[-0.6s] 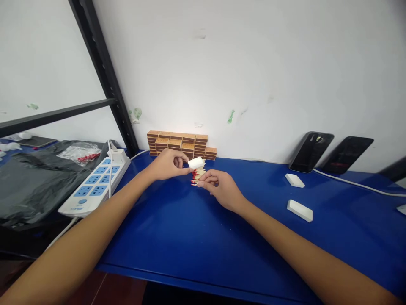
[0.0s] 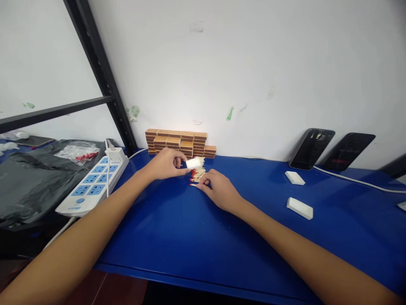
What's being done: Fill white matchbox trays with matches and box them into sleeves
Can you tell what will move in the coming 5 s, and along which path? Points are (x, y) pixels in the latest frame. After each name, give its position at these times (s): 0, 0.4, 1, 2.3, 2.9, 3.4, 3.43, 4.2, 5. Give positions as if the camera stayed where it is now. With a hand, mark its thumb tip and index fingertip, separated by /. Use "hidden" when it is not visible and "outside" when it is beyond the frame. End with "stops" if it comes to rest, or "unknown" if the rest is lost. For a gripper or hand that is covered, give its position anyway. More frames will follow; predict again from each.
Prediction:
white matchbox tray: (193, 164) (199, 171) (200, 173) (195, 165) (195, 166) (197, 168) (198, 169) (198, 166) (196, 164)
red-tipped match: (195, 185) (202, 172) (200, 177) hidden hidden hidden hidden hidden hidden
red-tipped match: hidden hidden hidden (196, 187) (196, 186) (203, 177) (203, 174) (200, 171) hidden
left hand: (188, 172)/(187, 166) (193, 178)/(193, 171) (196, 178)/(196, 171) (189, 171)/(187, 166) (188, 172)/(187, 167) (191, 174)/(192, 167) (192, 174)/(192, 168) (192, 172)/(193, 165) (190, 169)/(191, 162)
right hand: (199, 185)/(201, 187) (207, 173)/(207, 174) (208, 176)/(207, 177) (201, 185)/(202, 185) (201, 186)/(202, 187) (209, 179)/(210, 181) (209, 177)/(210, 179) (209, 174)/(208, 175) (203, 181)/(202, 182)

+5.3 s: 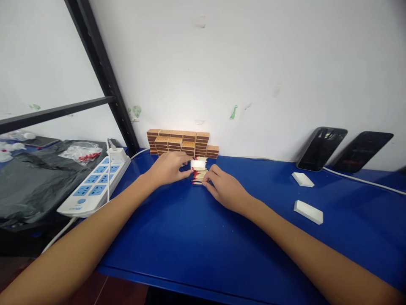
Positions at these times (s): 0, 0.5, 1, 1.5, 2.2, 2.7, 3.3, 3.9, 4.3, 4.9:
white matchbox tray: (198, 165) (205, 172) (206, 173) (202, 168) (199, 163) stops
left hand: (192, 169)/(192, 163) (198, 178)/(199, 170) (200, 179)/(201, 170) (197, 174)/(195, 168) (195, 170)/(193, 164) (194, 169)/(193, 163) stops
right hand: (206, 182)/(206, 184) (215, 171)/(214, 173) (214, 173)/(213, 174) (213, 180)/(213, 180) (213, 180)/(213, 182) (206, 183)/(205, 183) stops

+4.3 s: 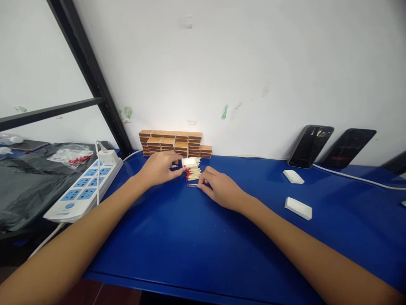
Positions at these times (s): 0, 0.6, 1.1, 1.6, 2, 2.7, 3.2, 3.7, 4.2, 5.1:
white matchbox tray: (189, 163) (191, 164) (186, 165) (188, 166) (183, 165) (189, 163) (191, 165) (197, 169) (195, 165) (193, 164)
red-tipped match: (193, 186) (192, 187) (192, 189) (192, 187) (192, 187) (192, 187) (200, 170) (205, 162) (208, 161) (205, 163)
left hand: (185, 170)/(184, 163) (185, 170)/(185, 163) (180, 169)/(177, 165) (182, 171)/(179, 167) (180, 171)/(177, 167) (182, 169)/(183, 161) (185, 170)/(186, 162) (191, 175)/(192, 166) (189, 170)/(189, 162) (187, 169)/(188, 160)
right hand: (201, 185)/(201, 187) (198, 186)/(199, 186) (199, 185)/(199, 187) (199, 185)/(199, 187) (198, 184)/(199, 187) (199, 185)/(199, 187) (206, 169)/(207, 172) (212, 162)/(212, 165) (214, 161)/(214, 164) (211, 163)/(211, 166)

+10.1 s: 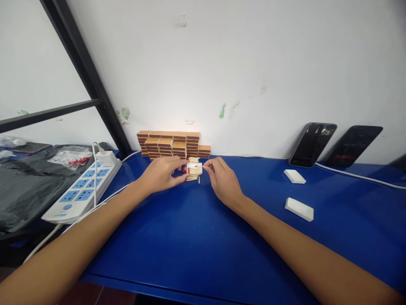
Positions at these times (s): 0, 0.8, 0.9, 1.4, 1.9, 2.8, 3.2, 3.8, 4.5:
white matchbox tray: (195, 169) (196, 171) (194, 166) (189, 162) (189, 162) (189, 162) (189, 163) (196, 172) (189, 164)
right hand: (207, 166)/(205, 169) (204, 169)/(199, 168) (205, 169)/(201, 168) (205, 178)/(206, 181) (196, 180)/(195, 182) (199, 180)/(198, 181) (199, 178)/(199, 180) (204, 169)/(203, 170) (196, 181)/(194, 181)

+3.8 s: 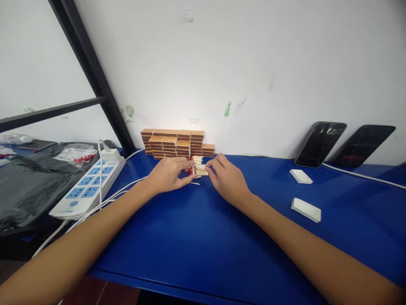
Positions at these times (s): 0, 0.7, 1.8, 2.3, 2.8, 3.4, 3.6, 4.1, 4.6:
white matchbox tray: (200, 170) (194, 162) (194, 164) (201, 172) (194, 163) (195, 164) (194, 164) (198, 169) (193, 162)
left hand: (194, 175)/(195, 165) (188, 168)/(188, 161) (189, 170)/(188, 163) (195, 176)/(197, 168) (188, 169)/(189, 160) (189, 170)/(189, 162) (189, 170)/(189, 162) (194, 175)/(193, 167) (189, 168)/(189, 160)
right hand: (208, 168)/(207, 169) (200, 179)/(197, 180) (205, 178)/(205, 179) (207, 170)/(206, 170) (202, 181)/(200, 181) (201, 180)/(200, 180) (201, 180)/(202, 181) (206, 170)/(206, 171) (204, 177)/(202, 178)

